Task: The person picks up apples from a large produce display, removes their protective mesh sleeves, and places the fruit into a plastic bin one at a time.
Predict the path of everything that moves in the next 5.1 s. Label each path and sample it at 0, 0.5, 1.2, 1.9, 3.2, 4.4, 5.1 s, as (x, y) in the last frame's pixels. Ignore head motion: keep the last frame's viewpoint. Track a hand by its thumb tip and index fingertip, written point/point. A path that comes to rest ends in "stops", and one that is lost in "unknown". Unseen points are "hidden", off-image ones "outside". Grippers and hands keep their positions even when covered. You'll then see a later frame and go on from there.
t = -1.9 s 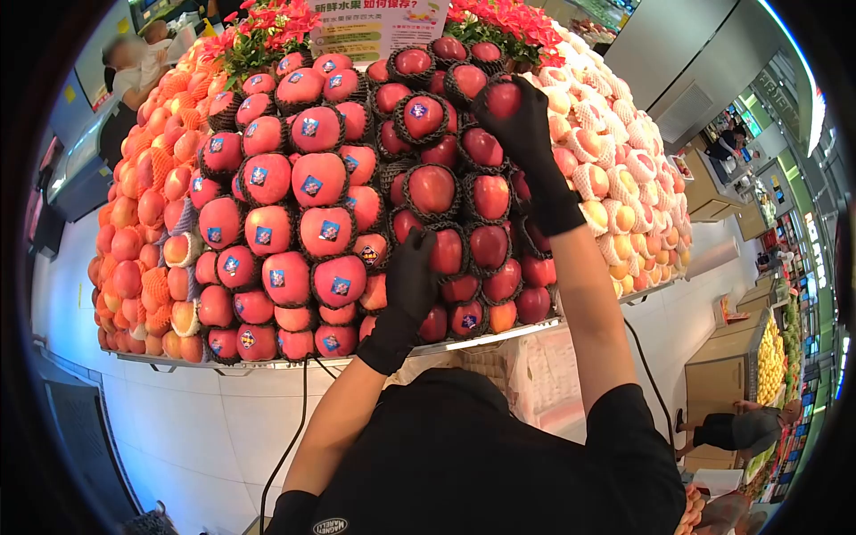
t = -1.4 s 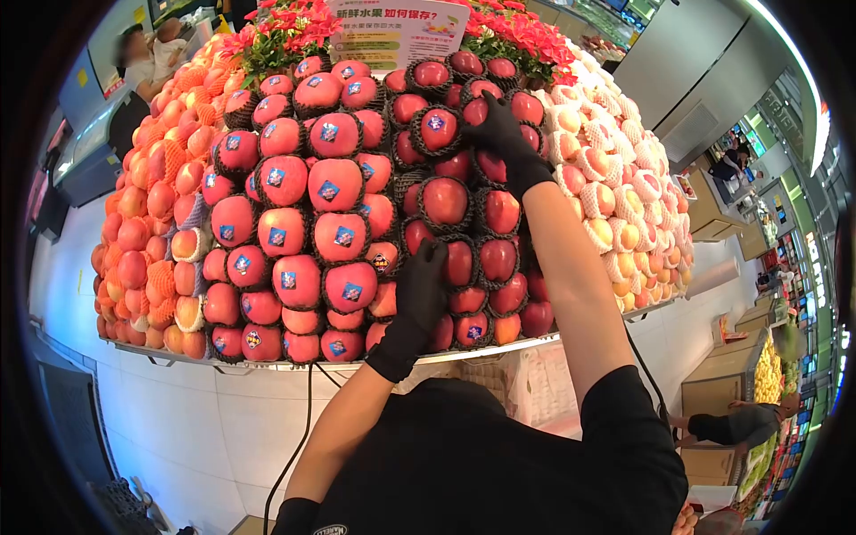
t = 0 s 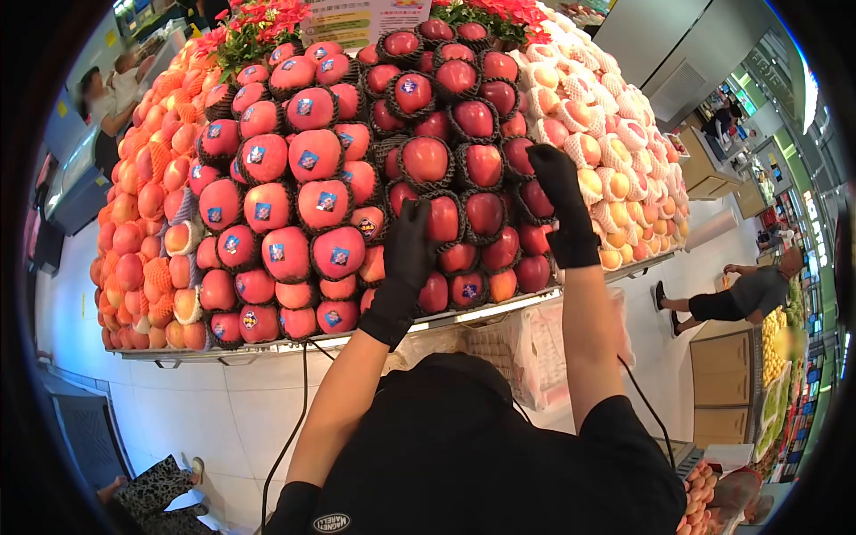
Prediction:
pink plastic bin with white liner: (555, 348) (555, 348) (555, 348) (555, 348) (555, 348) (555, 348) (628, 358)
left hand: (439, 244)/(428, 200) (439, 251)/(430, 208) (398, 262)/(395, 278) (406, 293)/(410, 308) (488, 370)/(485, 387) (492, 395)/(494, 384) (546, 403)/(549, 381)
right hand: (531, 154)/(530, 150) (482, 241)/(496, 209) (523, 280)/(524, 289) (551, 290)/(550, 303) (575, 338)/(576, 350) (587, 410)/(587, 401) (626, 376)/(635, 365)

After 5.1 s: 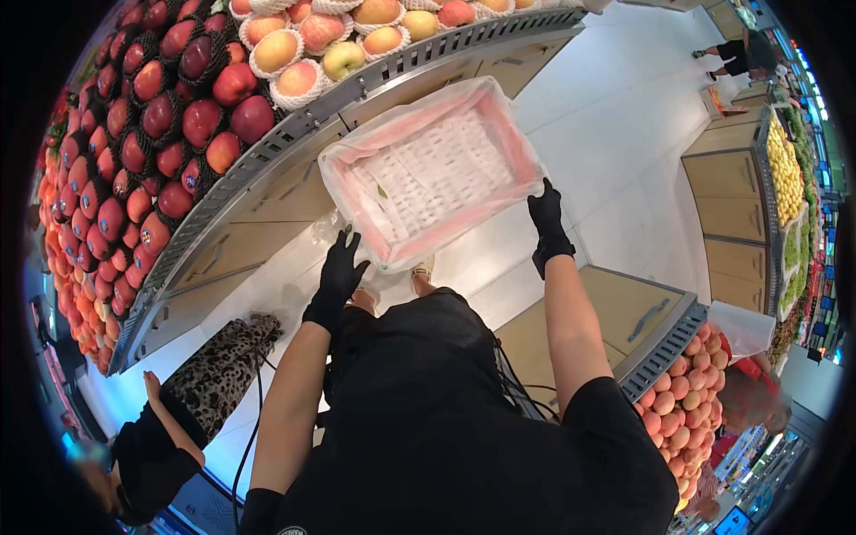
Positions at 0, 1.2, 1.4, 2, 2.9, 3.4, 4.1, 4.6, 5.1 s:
left hand: (367, 265)/(357, 234) (382, 281)/(374, 253) (380, 287)/(372, 257) (379, 278)/(376, 263) (391, 281)/(385, 253) (393, 287)/(383, 261) (411, 280)/(396, 260) (408, 281)/(398, 259) (400, 292)/(397, 266)
right hand: (531, 199)/(546, 180) (528, 192)/(543, 170) (526, 194)/(539, 172) (532, 183)/(538, 178) (524, 214)/(523, 213) (512, 262)/(511, 254) (524, 212)/(512, 201) (529, 218)/(518, 195) (510, 237)/(504, 210)

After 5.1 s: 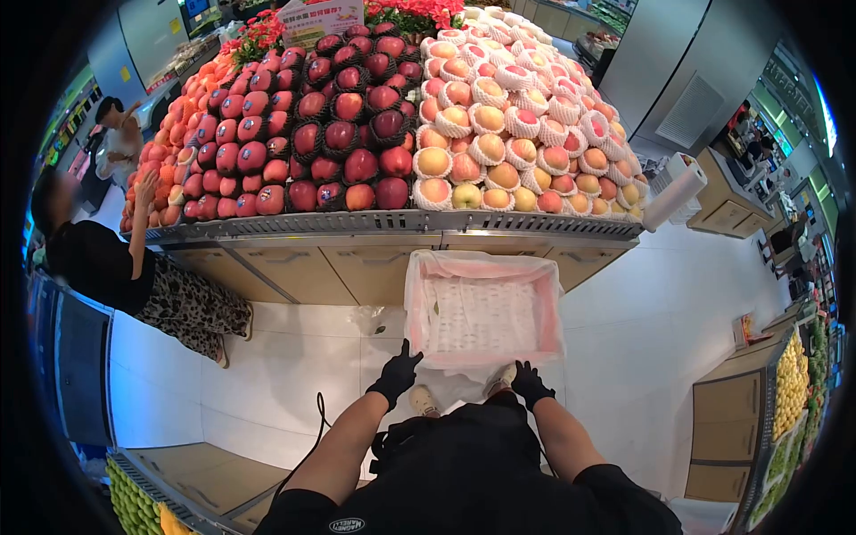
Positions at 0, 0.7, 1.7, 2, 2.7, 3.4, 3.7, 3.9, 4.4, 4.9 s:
pink plastic bin with white liner: (483, 310) (474, 317) (430, 322) (409, 321) (357, 319) (352, 318) (348, 315) stops
left hand: (411, 375)/(421, 356) (403, 381)/(407, 361) (366, 383)/(363, 374) (343, 378)/(336, 365) (357, 381)/(345, 362) (413, 389)/(403, 377) (416, 374)/(406, 369) (414, 368)/(404, 362) (413, 362)/(408, 360) (388, 336)/(389, 351)
right hand: (513, 383)/(518, 362) (548, 378)/(539, 364) (514, 376)/(517, 356) (495, 381)/(492, 360) (453, 374)/(450, 361) (503, 370)/(500, 367) (521, 392)/(520, 386) (526, 393)/(526, 385) (504, 355)/(513, 355) (489, 320)/(487, 318)

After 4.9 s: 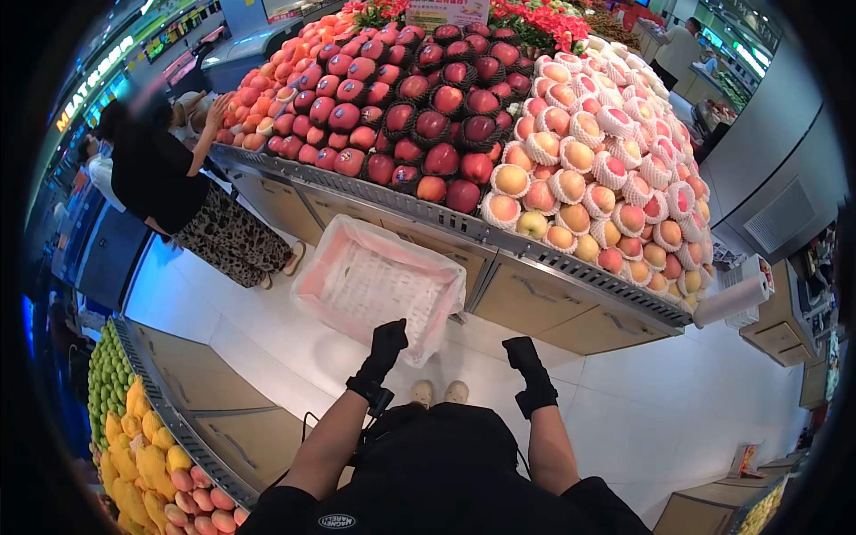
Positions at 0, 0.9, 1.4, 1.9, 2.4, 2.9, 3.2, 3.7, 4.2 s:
left hand: (404, 325)/(399, 339) (306, 290)/(301, 308) (265, 279)/(271, 297) (267, 262)/(261, 274) (251, 249)/(253, 269) (227, 207)/(227, 221) (216, 189)/(212, 197) (208, 169)/(206, 181) (229, 134)/(231, 147)
right hand: (506, 350)/(505, 347) (420, 314)/(424, 323) (382, 322)/(384, 343) (384, 289)/(383, 311) (388, 280)/(381, 283) (352, 258)/(347, 259) (301, 247)/(295, 249) (276, 208)/(271, 213) (303, 166)/(301, 163)

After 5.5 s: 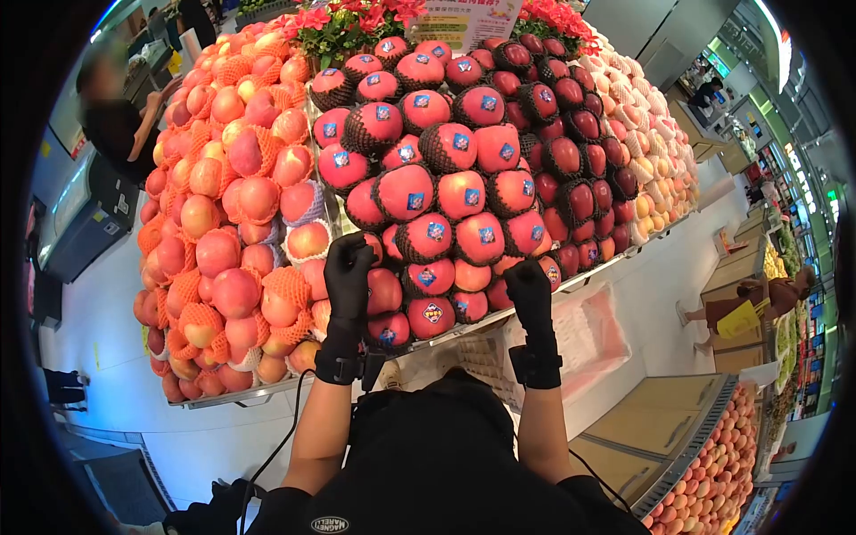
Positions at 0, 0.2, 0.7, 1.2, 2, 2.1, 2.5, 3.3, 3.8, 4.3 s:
large pink-red apple with blue sticker: (405, 193) (405, 193) (405, 193) (405, 193) (408, 190) (408, 189) (404, 191) (445, 201) (470, 216) (469, 237)
black mesh sleeve: (381, 198) (381, 198) (381, 198) (381, 198) (373, 193) (373, 190) (366, 189) (423, 167) (452, 182) (462, 205)
left hand: (370, 251)/(360, 238) (353, 246)/(346, 236) (350, 254)/(344, 245) (394, 217)/(373, 200) (424, 208)/(388, 171) (423, 207)/(384, 170) (426, 207)/(387, 173) (460, 234)/(412, 169) (442, 222)/(435, 194) (438, 248)/(430, 212)
right hand: (506, 273)/(510, 274) (498, 253)/(502, 260) (473, 207)/(470, 201) (445, 216)/(443, 193) (437, 213)/(438, 190) (436, 210)/(439, 188) (429, 214)/(434, 187) (472, 223)/(482, 184) (495, 232)/(498, 202) (481, 266)/(508, 219)

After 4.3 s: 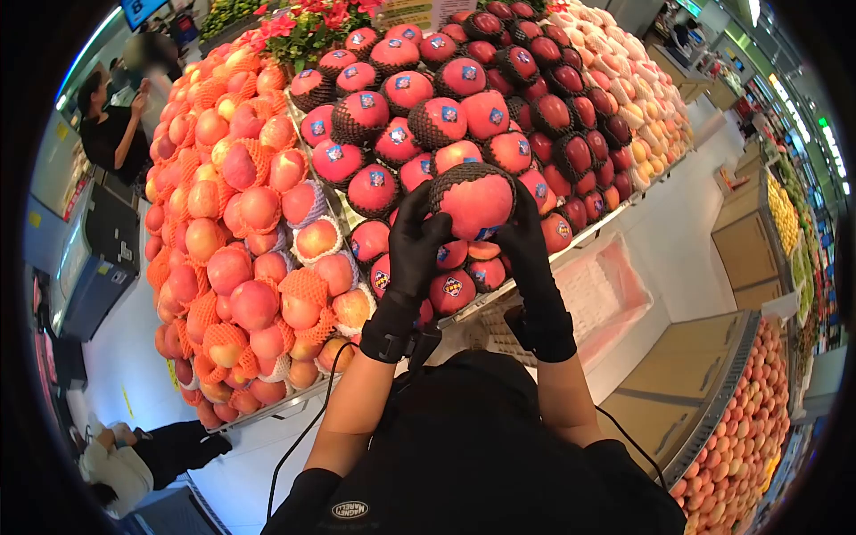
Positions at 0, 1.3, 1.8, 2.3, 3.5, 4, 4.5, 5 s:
large pink-red apple with blue sticker: (475, 202) (623, 279) (642, 301) (648, 309) (624, 308) (623, 306) (642, 292) (639, 308)
black mesh sleeve: (461, 177) (616, 263) (634, 295) (667, 318) (650, 302) (649, 315) (657, 318) (640, 322)
left hand: (446, 217)/(432, 185) (611, 277)/(603, 260) (627, 299)/(620, 276) (653, 320)/(639, 296) (632, 315)/(626, 302) (630, 306)/(622, 296) (655, 318)/(644, 283) (644, 331)/(641, 289)
right hand: (492, 228)/(510, 178) (636, 294)/(625, 265) (667, 308)/(642, 285) (676, 321)/(663, 307) (645, 316)/(652, 298) (659, 315)/(658, 307) (669, 312)/(662, 309) (649, 327)/(643, 330)

